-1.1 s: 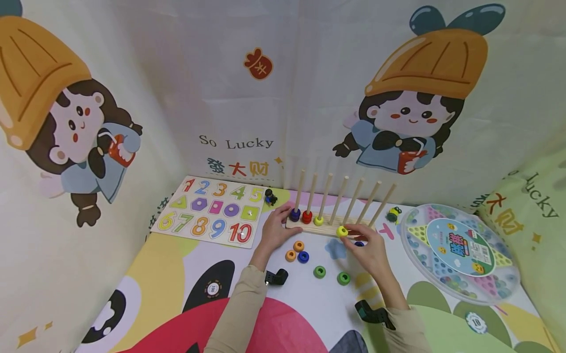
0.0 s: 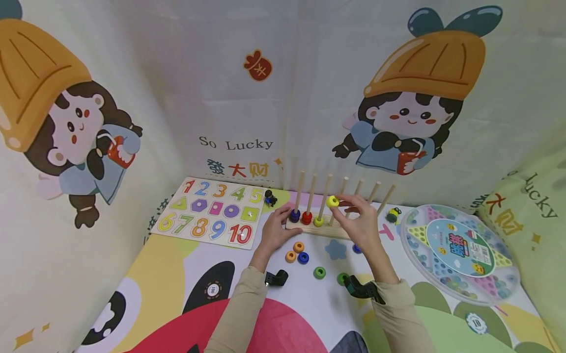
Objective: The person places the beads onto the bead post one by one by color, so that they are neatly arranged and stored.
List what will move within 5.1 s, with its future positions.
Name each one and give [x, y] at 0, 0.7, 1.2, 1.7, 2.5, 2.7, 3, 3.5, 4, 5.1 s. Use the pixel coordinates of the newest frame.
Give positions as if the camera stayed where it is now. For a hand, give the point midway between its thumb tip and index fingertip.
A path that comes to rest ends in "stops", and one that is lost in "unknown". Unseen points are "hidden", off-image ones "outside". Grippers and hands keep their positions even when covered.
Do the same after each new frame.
yellow bead: [333, 202] [336, 177] [329, 178] [320, 217] stops
blue bead: [356, 249] [356, 249] [356, 249] [356, 249] [359, 246] [359, 246] [359, 246] [355, 234] [351, 214] [349, 175]
right hand: [334, 204] [336, 178] [332, 175] [342, 197] [362, 245] [361, 249] [361, 248] [359, 236] [353, 216] [351, 176]

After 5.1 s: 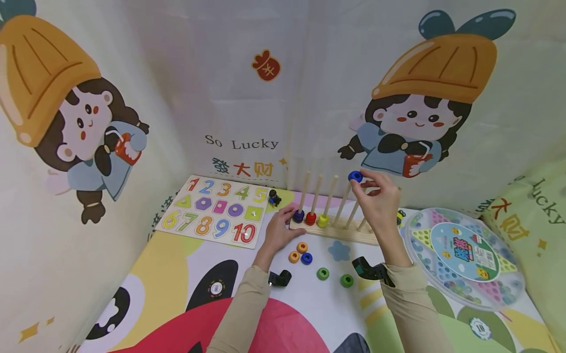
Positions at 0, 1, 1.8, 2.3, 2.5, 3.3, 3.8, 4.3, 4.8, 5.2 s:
blue bead: [356, 176] [335, 225] stops
blue bead: [307, 259] [307, 259] [307, 259] [307, 258] [308, 256] [335, 227] [344, 203] [356, 179] [336, 219] [336, 219]
right hand: [358, 177] [344, 217] [312, 253] [307, 259] [308, 258] [335, 231] [348, 206] [360, 181] [357, 178] [348, 193]

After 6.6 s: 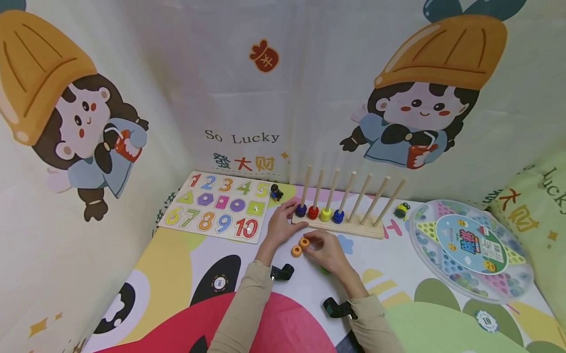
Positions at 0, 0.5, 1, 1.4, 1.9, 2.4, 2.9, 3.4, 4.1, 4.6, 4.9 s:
orange bead: [304, 242] [320, 235] [344, 222] [360, 206] [375, 177] [351, 220] stops
right hand: [303, 245] [319, 238] [345, 224] [362, 208] [378, 178] [376, 172] [374, 193] [365, 236] [352, 273] stops

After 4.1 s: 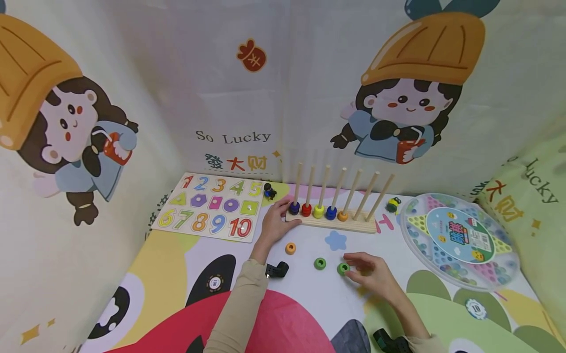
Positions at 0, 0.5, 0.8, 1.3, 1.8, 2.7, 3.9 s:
green bead: [343, 268] [343, 268] [344, 266] [347, 259] [358, 219] [378, 171] hidden
right hand: [345, 268] [344, 270] [346, 269] [348, 262] [361, 222] [382, 170] [329, 216]

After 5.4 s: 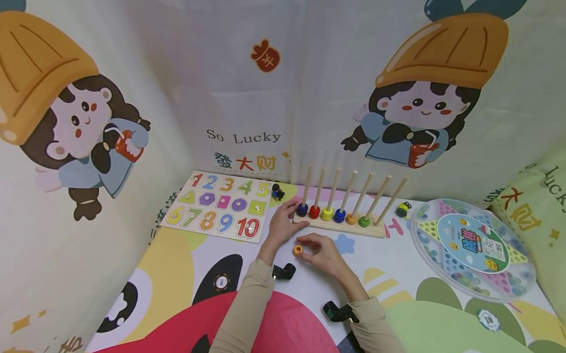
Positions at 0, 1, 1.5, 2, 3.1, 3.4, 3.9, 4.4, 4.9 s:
orange bead: [298, 250] [322, 231] [342, 214] [360, 187] [354, 216] stops
right hand: [297, 250] [320, 233] [343, 214] [363, 189] [380, 178] [378, 190] [366, 212] [351, 232] [343, 244]

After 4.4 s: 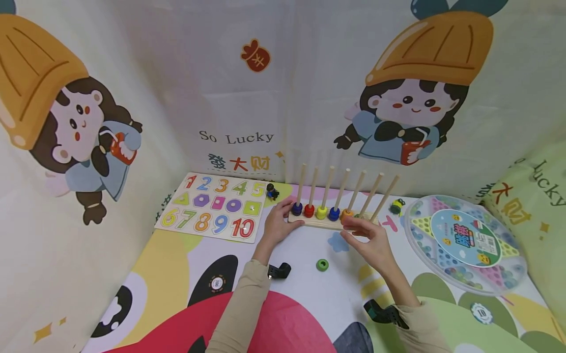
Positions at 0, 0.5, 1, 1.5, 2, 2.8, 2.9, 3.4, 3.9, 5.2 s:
green bead: [322, 265] [322, 265] [322, 265] [322, 265] [322, 263] [333, 250] [333, 249] [338, 243] [341, 241] [352, 224]
right hand: [344, 229] [337, 241] [330, 255] [323, 265] [323, 265] [335, 254] [336, 252] [340, 246] [343, 243] [355, 225]

